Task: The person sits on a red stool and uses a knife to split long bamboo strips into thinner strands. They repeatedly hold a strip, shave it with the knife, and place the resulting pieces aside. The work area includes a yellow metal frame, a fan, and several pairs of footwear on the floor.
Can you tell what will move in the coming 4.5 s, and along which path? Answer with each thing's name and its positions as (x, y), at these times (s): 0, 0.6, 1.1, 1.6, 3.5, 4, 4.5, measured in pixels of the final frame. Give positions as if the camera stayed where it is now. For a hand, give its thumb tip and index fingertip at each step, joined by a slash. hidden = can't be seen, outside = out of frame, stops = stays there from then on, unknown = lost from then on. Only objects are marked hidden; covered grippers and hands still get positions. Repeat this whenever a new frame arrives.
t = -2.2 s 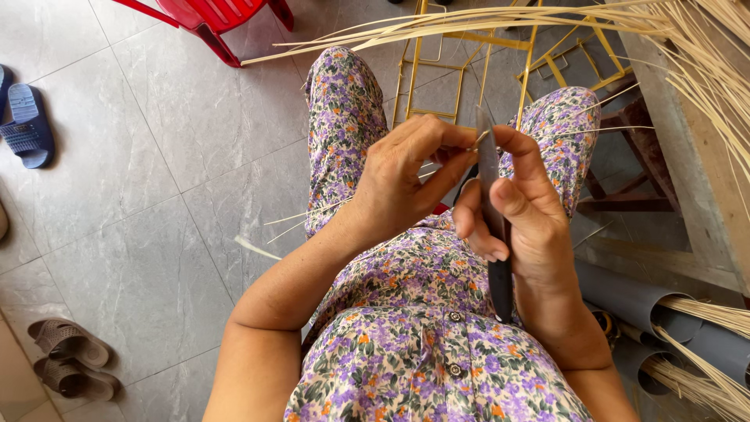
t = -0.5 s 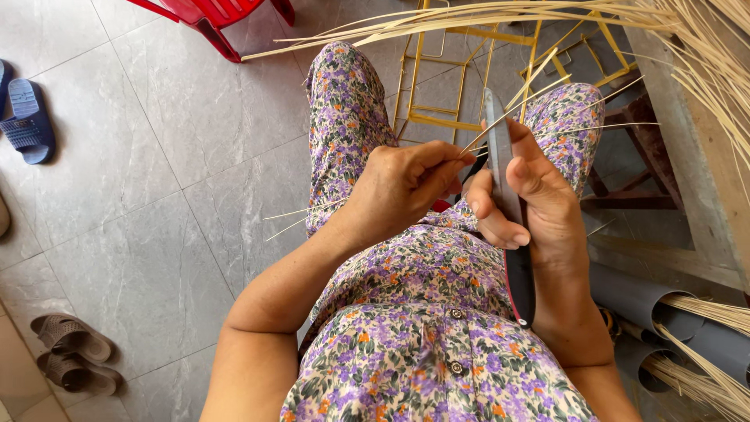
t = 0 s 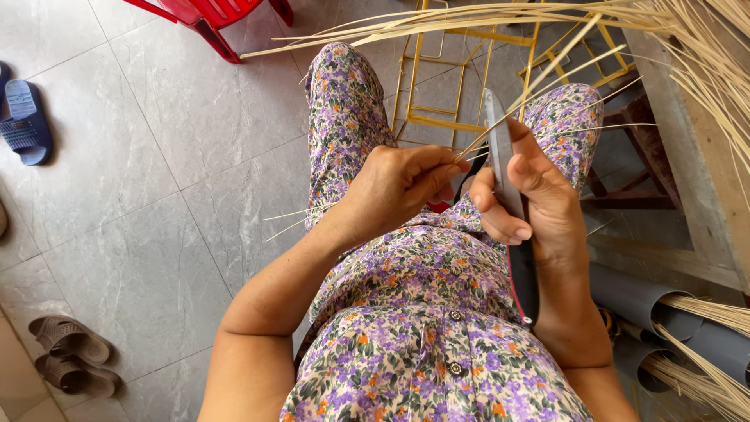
knife with black and red handle: (510, 211) (502, 209) (504, 210) (500, 211) (469, 217) (439, 225) (436, 229)
thin bamboo strip: (480, 138) (476, 127) (474, 128) (476, 124) (494, 128) hidden hidden
left hand: (457, 169)/(464, 162) (453, 160)/(463, 152) (448, 159)/(461, 153) (449, 153)/(461, 141) (463, 137)/(461, 122) unknown
right hand: (527, 157)/(493, 118) (511, 155)/(484, 119) (514, 155)/(491, 116) (506, 157)/(478, 119) (453, 153)/(430, 134) (410, 180)/(395, 173) (400, 191)/(384, 184)

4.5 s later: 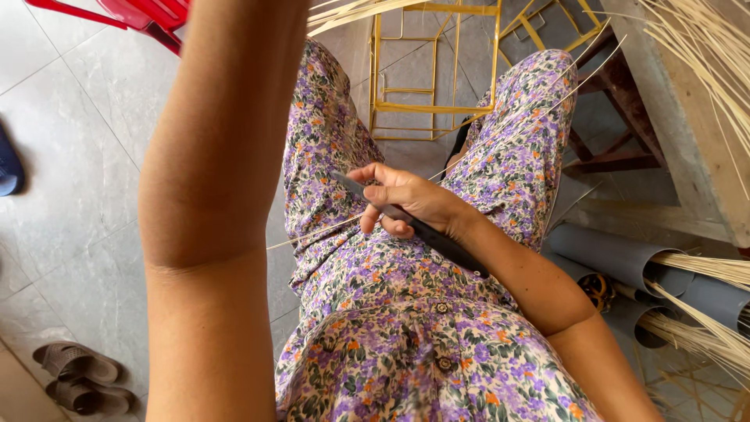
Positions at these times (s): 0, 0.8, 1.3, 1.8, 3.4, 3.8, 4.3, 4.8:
knife with black and red handle: (410, 223) (666, 200) (683, 209) (513, 183) (510, 180) (508, 182) (507, 182) (511, 167)
bunch of long bamboo strips: (352, 12) (352, 12) (352, 12) (352, 12) (407, 3) (416, 11) (411, 6) (399, 18)
bunch of fine split bamboo strands: (352, 219) (465, 149) (417, 198) (435, 216) stops
left hand: outside/(442, 4) (458, 160)/(451, 154) (426, 201)/(448, 182) (401, 120)/(397, 106) outside outside outside (374, 54)/(378, 42)
right hand: (368, 189)/(354, 181) (734, 171)/(719, 160) (749, 178)/(721, 168) (531, 128)/(511, 112) (524, 127)/(504, 111) (523, 129)/(501, 113) (523, 127)/(497, 112) (515, 116)/(491, 103)

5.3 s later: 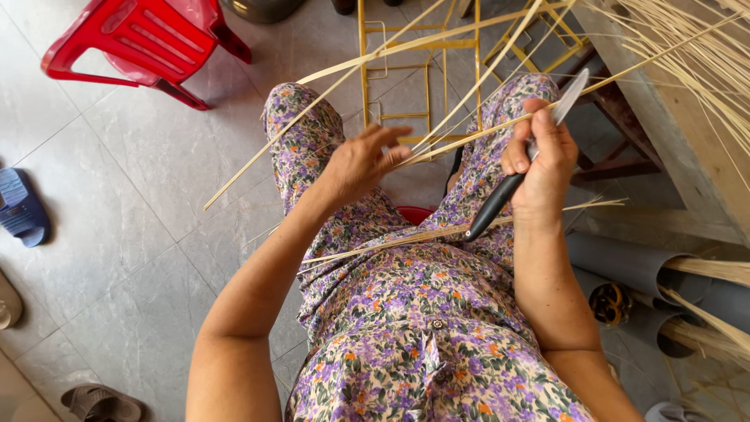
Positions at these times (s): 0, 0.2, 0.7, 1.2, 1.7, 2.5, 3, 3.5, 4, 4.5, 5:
knife with black and red handle: (530, 158) (563, 168) (622, 192) (550, 182) (563, 175) (546, 188) (547, 187) (561, 187) (566, 191) (478, 176) (414, 229)
long bamboo strip: (516, 121) (535, 147) (562, 185) (522, 159) (521, 158) (521, 165) (521, 164) (540, 165) (556, 163) (452, 150) (355, 110)
bunch of long bamboo strips: (375, 54) (375, 54) (399, 89) (368, 67) (365, 85) (371, 66) (361, 103) (214, 18) (418, 34) (283, 108) (283, 108)
left hand: (406, 153)/(406, 133) (421, 153)/(404, 118) (418, 108)/(413, 111) (388, 84)/(385, 45) (373, 111)/(375, 101) (359, 78)/(351, 72) (351, 106)/(339, 106) outside (403, 38)/(436, 4) (443, 48)/(447, 33) (386, 40)/outside
right hand: (546, 112)/(530, 109) (593, 126)/(572, 123) (665, 150)/(639, 155) (566, 138)/(550, 137) (586, 130)/(567, 128) (559, 146)/(541, 146) (559, 144)/(544, 143) (575, 150)/(555, 150) (582, 153)/(562, 151) (465, 141)/(448, 147) (376, 211)/(355, 194)

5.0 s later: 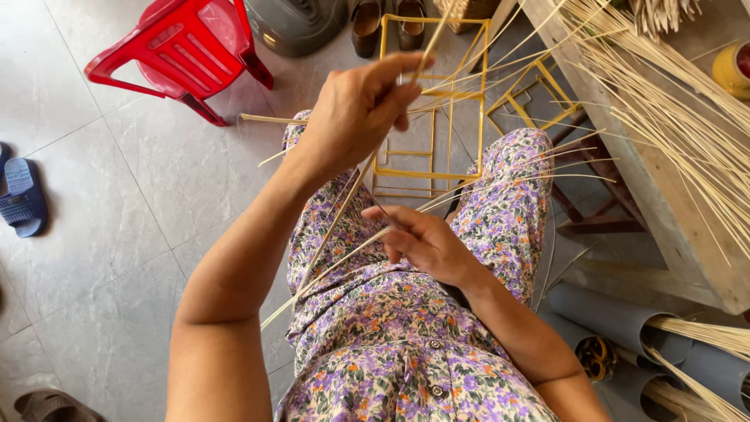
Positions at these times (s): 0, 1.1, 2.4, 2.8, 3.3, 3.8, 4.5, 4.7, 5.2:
knife with black and red handle: (420, 256) (448, 276) (440, 292) (437, 294) (436, 288) (435, 280) (441, 268) (444, 266) (437, 263)
long bamboo strip: (381, 141) (394, 223) (391, 243) (391, 247) (395, 240) (398, 235) (389, 232) (393, 233) (401, 229)
left hand: (417, 85)/(425, 53) (390, 232)/(404, 215) (385, 251)/(396, 235) (387, 251)/(392, 240) (392, 248)/(394, 230) (393, 244)/(397, 230) (394, 246)/(400, 230) (393, 240)/(400, 229) (396, 238)/(400, 225)
right hand: (386, 234)/(368, 216) (459, 260)/(424, 211) (449, 278)/(417, 242) (450, 280)/(418, 246) (447, 270)/(422, 240) (447, 260)/(426, 237) (456, 244)/(433, 207) (460, 246)/(429, 216) (449, 244)/(427, 225)

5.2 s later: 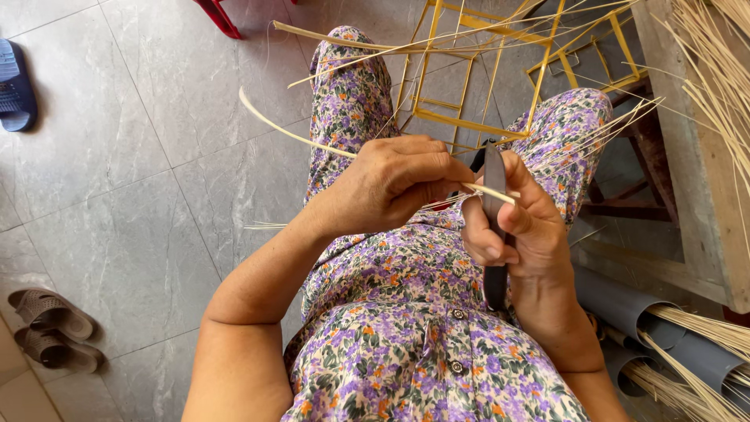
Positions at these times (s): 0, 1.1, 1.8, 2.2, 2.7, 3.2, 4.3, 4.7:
knife with black and red handle: (495, 227) (494, 221) (498, 215) (478, 213) (490, 216) (490, 215) (483, 220) (488, 214)
long bamboo strip: (459, 184) (459, 181) (460, 173) (466, 174) (470, 174) (484, 176) (480, 183) (481, 173)
left hand: (453, 193)/(461, 178) (453, 188)/(456, 183) (441, 176)/(449, 175) (459, 180)/(457, 173) (447, 178)/(451, 171) (443, 180)/(447, 176) (439, 180)/(440, 179) (447, 180)/(451, 173)
right hand: (516, 208)/(488, 184) (514, 201)/(477, 163) (518, 191)/(481, 165) (493, 184)/(463, 152) (497, 191)/(468, 157) (496, 190)/(468, 148) (505, 193)/(454, 167) (507, 189)/(478, 149)

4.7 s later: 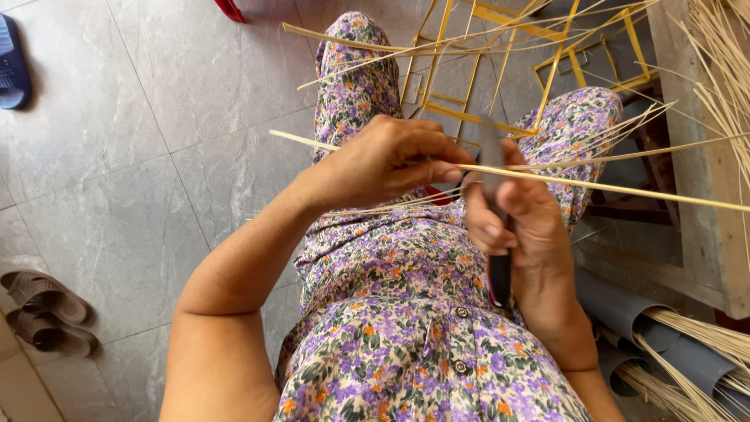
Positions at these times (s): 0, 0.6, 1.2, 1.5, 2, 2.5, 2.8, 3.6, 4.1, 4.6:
knife with black and red handle: (497, 213) (514, 211) (512, 208) (482, 210) (485, 212) (506, 201) (497, 200) (498, 197) (492, 196) (491, 202)
long bamboo strip: (492, 171) (494, 172) (495, 169) (497, 174) (496, 172) (493, 161) (495, 160) (495, 158) (496, 155) (494, 165)
left hand: (457, 177)/(461, 171) (446, 171)/(450, 170) (446, 173)/(446, 174) (453, 176)/(450, 176) (451, 173)/(449, 172) (446, 166)/(442, 167) (442, 163)/(441, 167) (441, 163)/(442, 168) (442, 163)/(442, 165) (431, 170)/(433, 168)
right hand: (518, 189)/(490, 146) (535, 192)/(499, 145) (530, 179)/(495, 151) (501, 182)/(464, 164) (500, 178)/(466, 146) (530, 171)/(485, 129) (520, 168)/(474, 147) (521, 167)/(477, 155) (514, 160)/(469, 169) (514, 174)/(465, 145)

